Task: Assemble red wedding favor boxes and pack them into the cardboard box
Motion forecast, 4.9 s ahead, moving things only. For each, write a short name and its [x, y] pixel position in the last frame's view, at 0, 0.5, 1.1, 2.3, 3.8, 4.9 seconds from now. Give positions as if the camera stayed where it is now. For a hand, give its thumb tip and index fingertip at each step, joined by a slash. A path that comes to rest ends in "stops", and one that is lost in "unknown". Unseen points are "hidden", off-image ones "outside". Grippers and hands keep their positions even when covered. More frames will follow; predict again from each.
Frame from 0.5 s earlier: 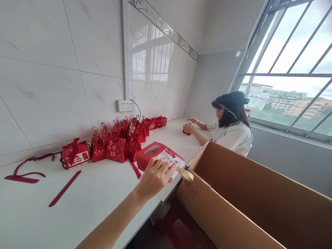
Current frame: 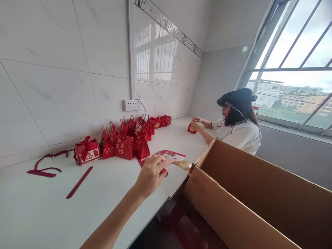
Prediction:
red favor box with window: [165, 160] [149, 160] [154, 162] [151, 174] [169, 186] [128, 176]
white printed header card: [170, 156] [165, 163] [172, 168] [173, 174] [173, 177] [127, 150]
gold ribbon handle: [182, 165] [180, 178] [188, 188] [182, 181] [182, 183] hidden
left hand: [166, 166]/[173, 162] [163, 171]/[171, 168] [174, 182]/[179, 179] [170, 180]/[174, 179] [169, 180]/[176, 173] [127, 146]/[126, 145]

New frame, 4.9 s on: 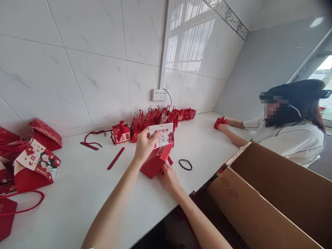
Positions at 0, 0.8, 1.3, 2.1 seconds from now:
red favor box with window: [157, 159] [149, 158] [169, 164] [205, 177]
white printed header card: [162, 135] [130, 160] [125, 165] [125, 165]
left hand: [161, 131]/[159, 130] [129, 151]/[123, 141] [169, 190]/[162, 135] [201, 201]/[233, 172]
right hand: [159, 171]/[156, 171] [148, 155]/[153, 136] [180, 186]/[173, 160] [224, 196]/[218, 184]

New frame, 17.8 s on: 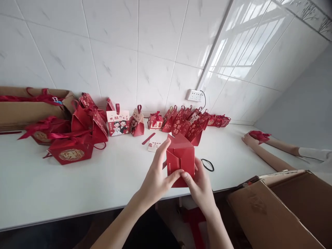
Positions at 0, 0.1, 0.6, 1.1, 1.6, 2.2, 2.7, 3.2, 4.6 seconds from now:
red favor box with window: [180, 160] [186, 159] [208, 159] [205, 153] [199, 149] [211, 151] [212, 154] [204, 159] [204, 165]
left hand: [182, 168]/[171, 141] [182, 167]/[172, 140] [206, 162]/[196, 140] [203, 153]/[194, 143] [192, 154]/[191, 144] [200, 153]/[200, 144] [202, 163]/[204, 148] [180, 154]/[186, 154] [186, 167]/[188, 156]
right hand: [183, 172]/[185, 156] [187, 172]/[188, 157] [208, 167]/[207, 157] [202, 165]/[205, 156] [196, 165]/[203, 155] [204, 162]/[215, 149] [210, 168]/[220, 153] [214, 167]/[216, 156] [195, 196]/[208, 156]

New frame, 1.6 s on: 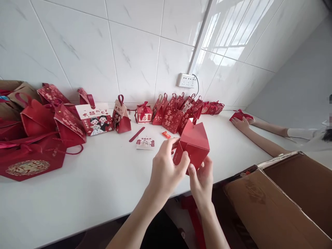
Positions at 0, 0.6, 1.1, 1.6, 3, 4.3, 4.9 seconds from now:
red favor box with window: [193, 145] [207, 145] [209, 151] [201, 161] [200, 168] [190, 163] [188, 164]
left hand: [184, 152]/[183, 140] [195, 150]/[194, 138] [197, 161]/[199, 144] [169, 157]/[177, 155] [178, 171]/[179, 157] [177, 153]/[178, 142] [171, 159]/[173, 156]
right hand: [190, 163]/[197, 150] [199, 158]/[211, 141] [206, 166]/[218, 148] [212, 166]/[214, 152] [190, 212]/[205, 155] [188, 152]/[183, 145] [201, 145]/[198, 153]

